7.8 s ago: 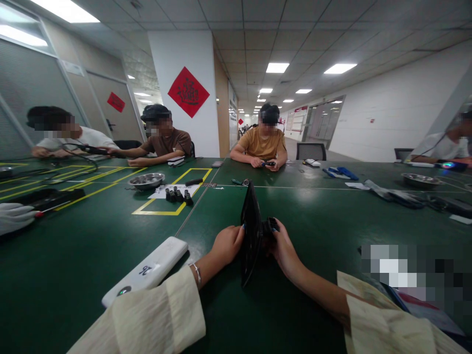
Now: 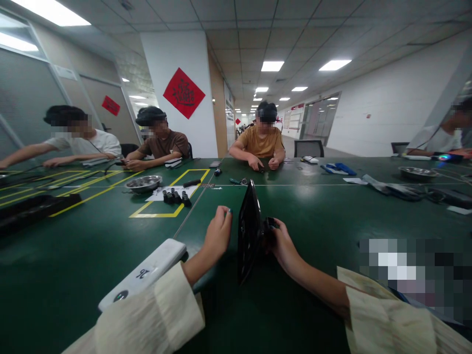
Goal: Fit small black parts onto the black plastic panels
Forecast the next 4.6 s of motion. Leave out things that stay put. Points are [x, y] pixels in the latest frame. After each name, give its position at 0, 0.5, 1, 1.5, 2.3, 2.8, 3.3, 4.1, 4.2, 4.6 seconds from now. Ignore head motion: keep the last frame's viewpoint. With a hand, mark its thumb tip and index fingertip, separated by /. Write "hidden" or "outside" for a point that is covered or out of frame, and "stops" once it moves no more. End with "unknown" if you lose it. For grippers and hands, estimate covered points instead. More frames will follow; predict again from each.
left hand: [231, 211]/[231, 216] [241, 228]/[243, 233] [241, 230]/[240, 246] [241, 228]/[240, 238] [242, 228]/[239, 246] [242, 227]/[241, 240] [241, 231]/[241, 240] [241, 228]/[239, 245] [241, 228]/[239, 246] [241, 228]/[240, 242]

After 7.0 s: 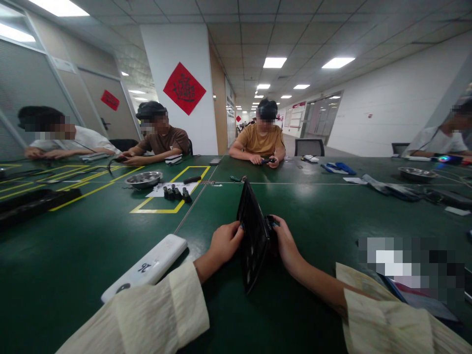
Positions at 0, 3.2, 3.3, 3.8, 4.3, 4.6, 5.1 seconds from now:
black plastic panel with attached block: [252, 235] [238, 243] [240, 243] [239, 245] [243, 247] stops
left hand: [242, 227]/[241, 237] [231, 226]/[235, 221] [219, 226]/[226, 227] [218, 207]/[219, 207] [230, 220]/[230, 218] stops
right hand: [273, 224]/[269, 217] [257, 237]/[267, 207] [258, 237]/[268, 208] [256, 238]/[260, 209] [254, 243]/[256, 211] [255, 241]/[254, 212] [256, 240]/[253, 214]

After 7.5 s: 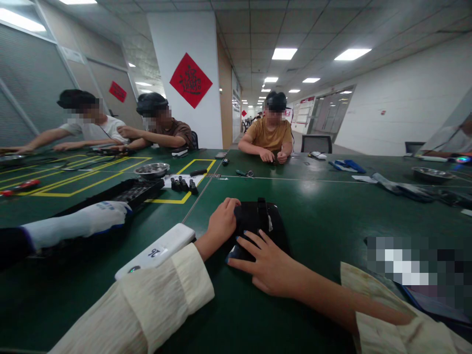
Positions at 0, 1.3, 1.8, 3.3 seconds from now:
black plastic panel with attached block: [257, 230] [271, 223] [272, 219] [292, 216]
left hand: [230, 214]/[240, 206] [236, 221]/[242, 223] [237, 223]/[243, 226] [238, 224]/[243, 228]
right hand: [250, 281]/[227, 263] [247, 257]/[266, 228] [254, 247]/[266, 224] [265, 237]/[260, 223]

